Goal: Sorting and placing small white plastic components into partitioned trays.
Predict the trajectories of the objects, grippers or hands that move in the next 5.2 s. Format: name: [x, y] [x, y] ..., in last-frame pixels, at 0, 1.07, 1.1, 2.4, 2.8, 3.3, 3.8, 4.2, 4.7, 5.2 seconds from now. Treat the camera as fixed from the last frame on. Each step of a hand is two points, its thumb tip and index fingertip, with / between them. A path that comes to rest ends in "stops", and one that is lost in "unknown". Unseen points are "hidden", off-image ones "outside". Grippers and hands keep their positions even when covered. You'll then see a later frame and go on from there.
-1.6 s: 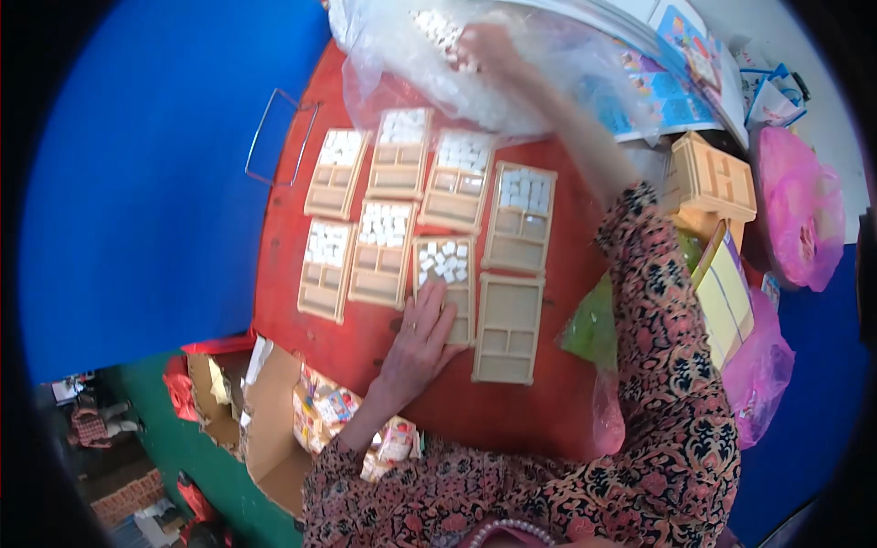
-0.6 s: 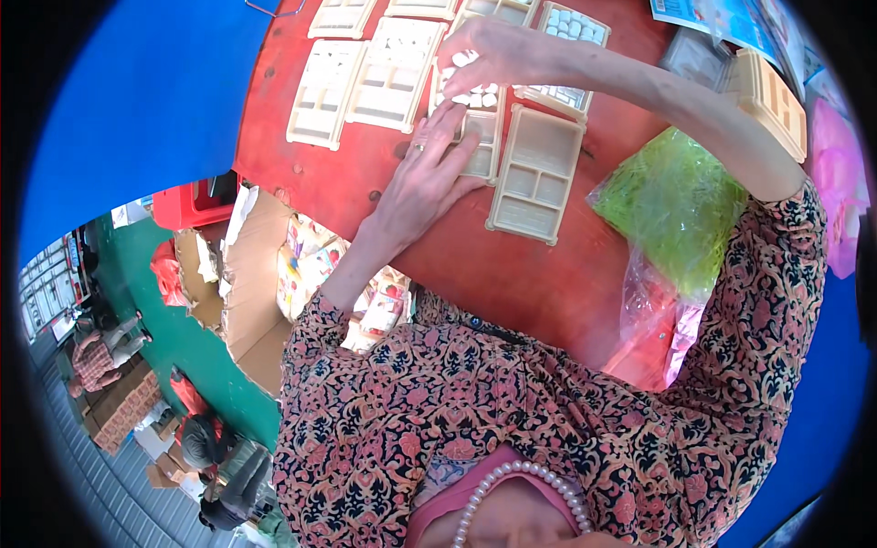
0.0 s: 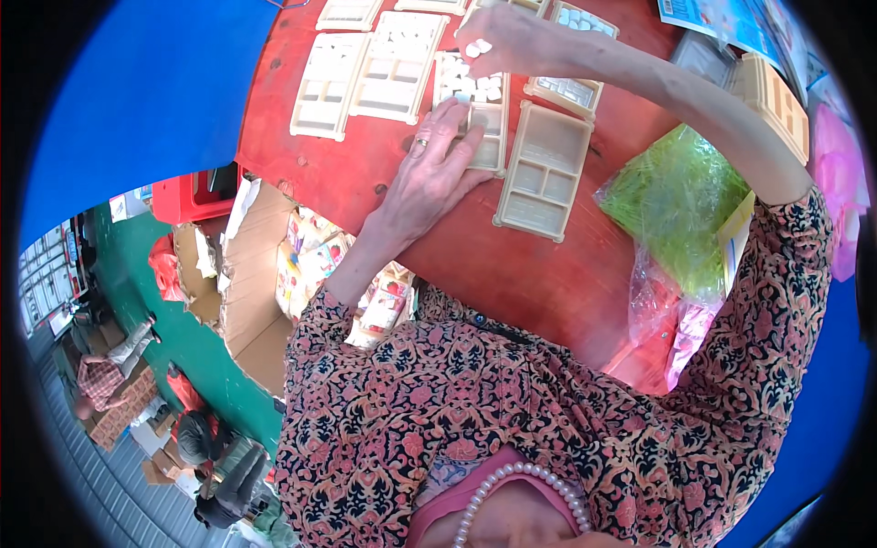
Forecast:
handful of small white plastic pieces: [477, 48] [470, 41] [470, 48] [509, 23] [538, 84] [531, 128] [552, 134] [556, 126] [556, 123] [550, 137]
left hand: [487, 178]/[478, 131] [495, 162]/[470, 97] [496, 163]/[470, 97] [509, 144]/[489, 70] [503, 166]/[473, 90] [523, 214]/[509, 139] [527, 212]/[523, 138] [548, 215]/[558, 141] [554, 203]/[566, 133] [535, 218]/[531, 151]
right hand: [491, 72]/[484, 54] [463, 68]/[460, 49] [454, 75]/[450, 54] [501, 47]/[508, 37] [536, 104]/[525, 87] [531, 144]/[512, 112] [583, 97]/[577, 95] [599, 167]/[573, 124] [601, 122]/[598, 119] [569, 110]/[577, 110]

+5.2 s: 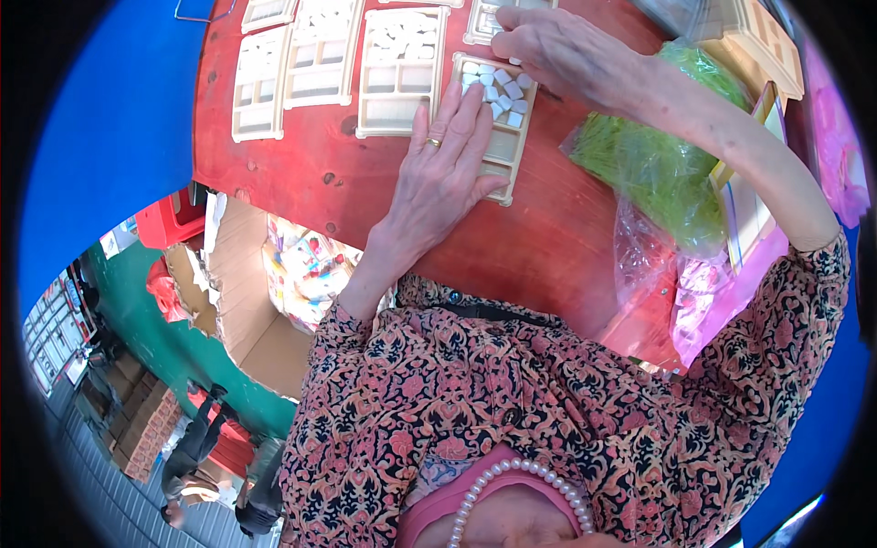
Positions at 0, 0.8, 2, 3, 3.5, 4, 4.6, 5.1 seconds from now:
handful of small white plastic pieces: [499, 90] [492, 93] [495, 89] [489, 79] [487, 82] [491, 91] [484, 89] [487, 107]
small white plastic piece: [536, 63] [519, 65] [513, 69] [552, 75] [544, 69] [535, 64] [516, 60] [469, 81]
left hand: [502, 183]/[486, 111] [503, 183]/[486, 110] [514, 185]/[502, 111] [524, 179]/[523, 89] [526, 183]/[526, 90] [499, 193]/[480, 104] [502, 192]/[479, 111] [494, 178]/[477, 112]
right hand: [520, 59]/[530, 58] [529, 85]/[513, 69] [510, 71]/[506, 67] [554, 78]/[522, 64] [570, 73]/[549, 59] [544, 69]/[539, 66] [522, 61]/[513, 55] [489, 68]/[479, 63]

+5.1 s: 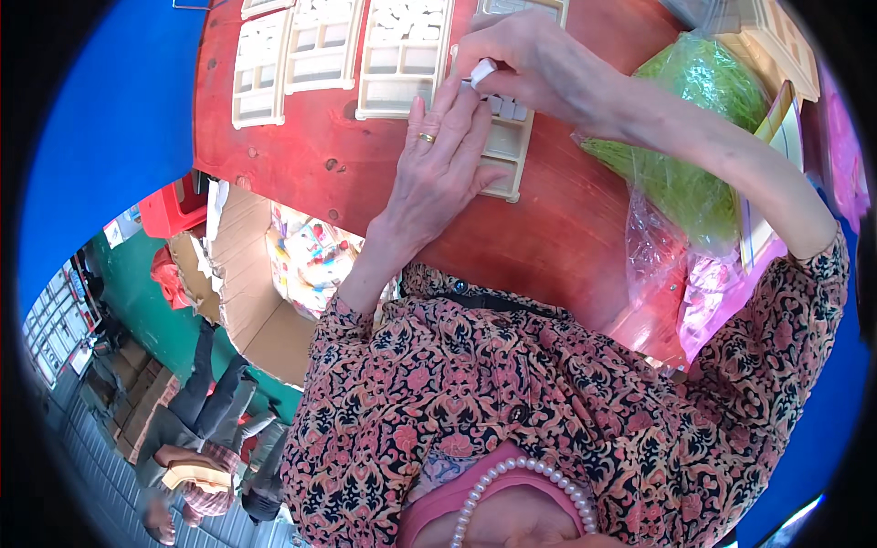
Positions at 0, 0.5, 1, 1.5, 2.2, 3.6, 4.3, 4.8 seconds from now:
handful of small white plastic pieces: [500, 97] [498, 95] [502, 84] [491, 84] [489, 86] [479, 77] stops
beige partitioned tray: [491, 121] [492, 123] [493, 122] [482, 118] [480, 119] [466, 114] [474, 112] [479, 112]
small white plastic piece: [482, 70] [488, 61] [505, 34] [503, 52] [494, 63] [526, 33] [529, 66] [528, 61]
left hand: [504, 170]/[489, 102] [499, 163]/[488, 108] [512, 167]/[492, 101] [510, 160]/[489, 101] [504, 154]/[488, 103] [516, 160]/[500, 66] [504, 183]/[477, 100] [514, 186]/[501, 104]
right hand: [503, 57]/[493, 53] [493, 67]/[478, 62] [498, 53]/[488, 43] [507, 57]/[503, 38] [503, 73]/[498, 37] [577, 86]/[587, 90] [524, 80]/[521, 64] [524, 81]/[522, 61]

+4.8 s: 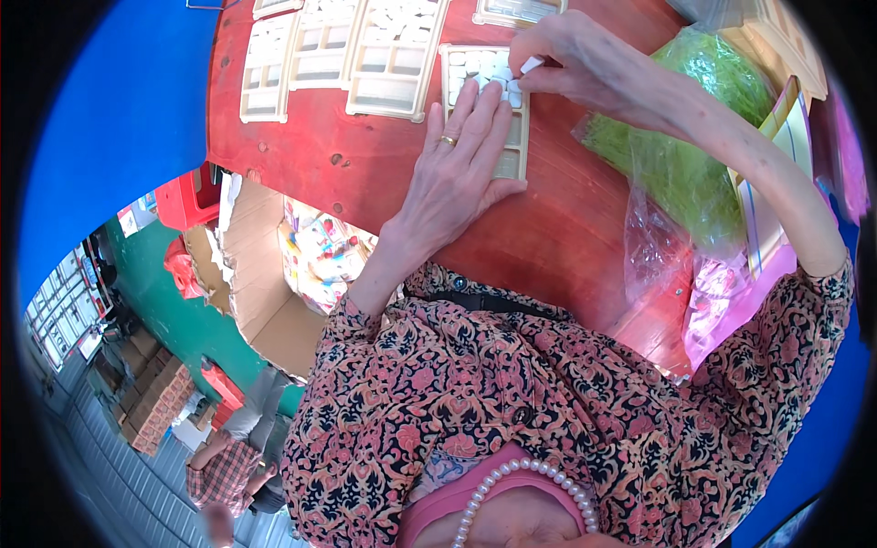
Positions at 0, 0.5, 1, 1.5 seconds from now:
small white plastic piece: [532, 63] [524, 34] [501, 55] [479, 38]
right hand: [528, 83]/[526, 63] [521, 63]/[530, 48] [506, 64]/[516, 51] [484, 52]/[475, 46]

